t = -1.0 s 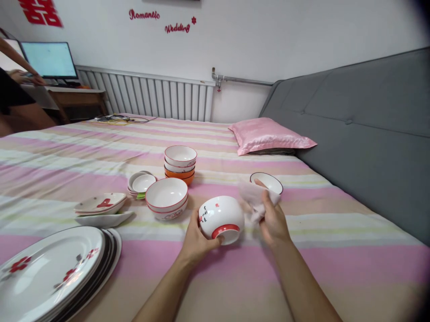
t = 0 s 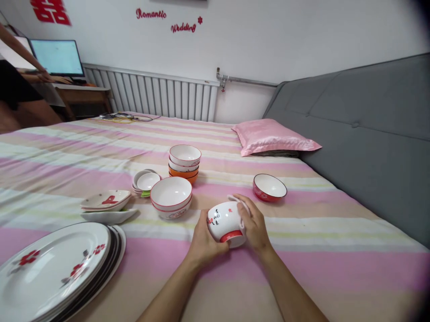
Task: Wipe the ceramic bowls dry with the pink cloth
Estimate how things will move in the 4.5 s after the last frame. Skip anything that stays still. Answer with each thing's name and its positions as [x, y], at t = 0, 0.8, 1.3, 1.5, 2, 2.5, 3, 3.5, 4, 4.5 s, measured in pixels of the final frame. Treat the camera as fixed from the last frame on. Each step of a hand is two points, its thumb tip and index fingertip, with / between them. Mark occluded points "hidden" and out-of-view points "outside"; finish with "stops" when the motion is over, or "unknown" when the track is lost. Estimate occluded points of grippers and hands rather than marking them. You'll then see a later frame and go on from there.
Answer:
white ceramic bowl with red rim and floral print: [226, 223] [224, 223] [220, 210] [217, 208] [213, 204] [233, 219] [228, 224] [217, 222] [224, 219] [214, 222]
pale pink cloth: [241, 212] [240, 216] [243, 216] [239, 214] [232, 219] [236, 216] [239, 214] [226, 218] [244, 224] [221, 221]
left hand: [229, 241]/[219, 215] [229, 242]/[220, 215] [224, 226]/[207, 209] [221, 222]/[211, 208] [209, 214]/[211, 204] [240, 240]/[227, 212] [233, 241]/[221, 207] [226, 232]/[219, 207] [228, 231]/[213, 206] [226, 232]/[219, 206]
right hand: [239, 205]/[232, 196] [240, 208]/[234, 197] [256, 203]/[243, 188] [241, 208]/[239, 187] [222, 219]/[231, 194] unknown

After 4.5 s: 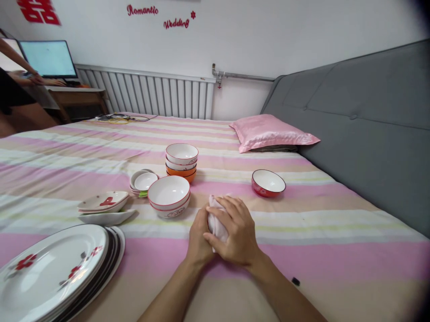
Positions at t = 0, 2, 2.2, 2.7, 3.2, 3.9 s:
white ceramic bowl with red rim and floral print: [212, 220] [222, 217] [213, 218] [220, 217] [223, 217] hidden
pale pink cloth: [218, 218] [240, 218] [220, 218] [231, 215] [245, 220] [221, 225]
left hand: [224, 229]/[217, 204] [228, 232]/[211, 205] [221, 223]/[213, 207] [227, 230]/[215, 207] [228, 230]/[211, 206] [230, 237]/[220, 204]
right hand: [209, 232]/[209, 206] [240, 201]/[233, 190] [205, 239]/[213, 202] [227, 209]/[224, 195] [241, 196]/[229, 200] [214, 226]/[213, 202]

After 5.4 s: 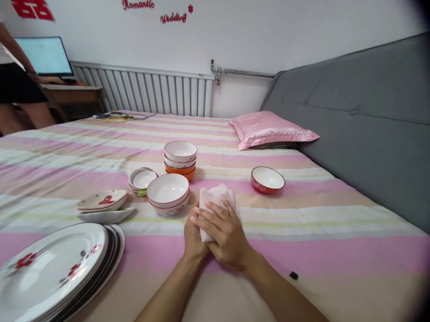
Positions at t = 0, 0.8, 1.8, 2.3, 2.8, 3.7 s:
white ceramic bowl with red rim and floral print: hidden [218, 210] [216, 212] [215, 213] [215, 215] [212, 250]
pale pink cloth: [216, 206] [239, 207] [215, 208] [226, 202] [273, 190] hidden
left hand: [214, 221]/[207, 203] [223, 221]/[203, 203] [213, 217]/[207, 196] [220, 221]/[205, 196] [221, 223]/[205, 198] [219, 257]/[194, 233]
right hand: [210, 235]/[191, 215] [237, 194]/[232, 187] [206, 230]/[200, 207] [222, 208]/[224, 188] [286, 183]/[281, 178] unknown

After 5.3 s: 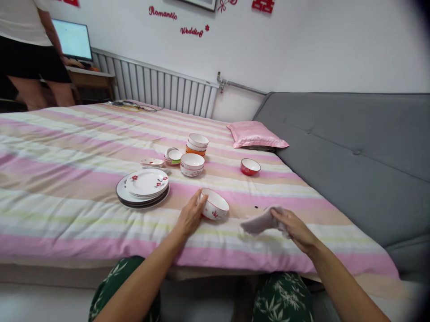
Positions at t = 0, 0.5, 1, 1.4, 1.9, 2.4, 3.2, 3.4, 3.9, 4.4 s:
white ceramic bowl with red rim and floral print: [214, 205] [219, 206] [220, 204] [220, 199] [221, 201] [225, 198] [224, 199] stops
pale pink cloth: hidden [223, 220] [223, 223] [215, 213] [218, 218] [234, 209] [234, 212] [237, 209] [232, 216] [228, 218]
left hand: [197, 209]/[207, 195] [205, 209]/[216, 200] [206, 207]/[208, 189] [213, 207]/[212, 196] [217, 206]/[215, 197] [216, 207]/[212, 196] [219, 209]/[217, 204] [219, 211]/[217, 206] [218, 209]/[217, 205] [218, 209]/[216, 202]

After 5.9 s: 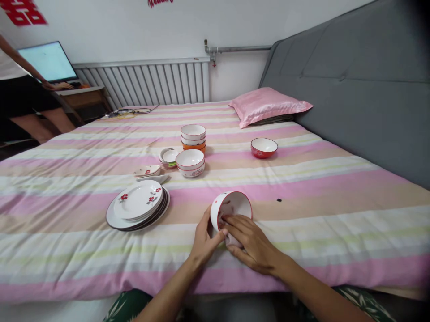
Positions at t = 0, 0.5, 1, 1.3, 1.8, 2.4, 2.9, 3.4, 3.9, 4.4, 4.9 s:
pale pink cloth: [229, 225] [235, 223] [233, 217] [231, 211] [229, 227] [234, 216] [233, 218] [238, 210] [232, 224] [235, 235] [272, 185]
left hand: [227, 229]/[218, 203] [227, 229]/[219, 203] [229, 230]/[219, 204] [228, 229]/[219, 203] [230, 230]/[219, 203] [233, 235]/[220, 205] [233, 233]/[219, 204] [233, 231]/[219, 204] [235, 237]/[219, 205] stops
right hand: [229, 245]/[221, 227] [249, 232]/[238, 228] [237, 213]/[236, 215] [227, 231]/[224, 212] [236, 227]/[222, 221] [238, 209]/[229, 204] [237, 225]/[234, 224] [240, 211]/[242, 202] [234, 225]/[225, 218] [230, 231]/[228, 233] [277, 194]/[275, 183]

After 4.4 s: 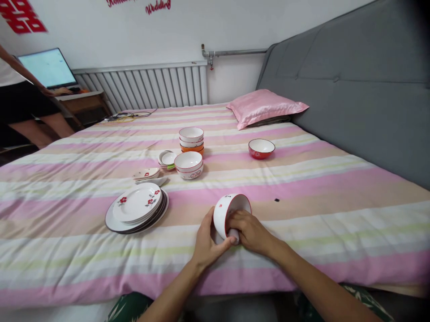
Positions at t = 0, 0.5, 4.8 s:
white ceramic bowl with red rim and floral print: [232, 216] [232, 214] [233, 207]
pale pink cloth: [233, 235] [268, 185] [252, 195]
right hand: [228, 231]/[226, 233] [274, 194]/[271, 183] [244, 205]/[241, 201]

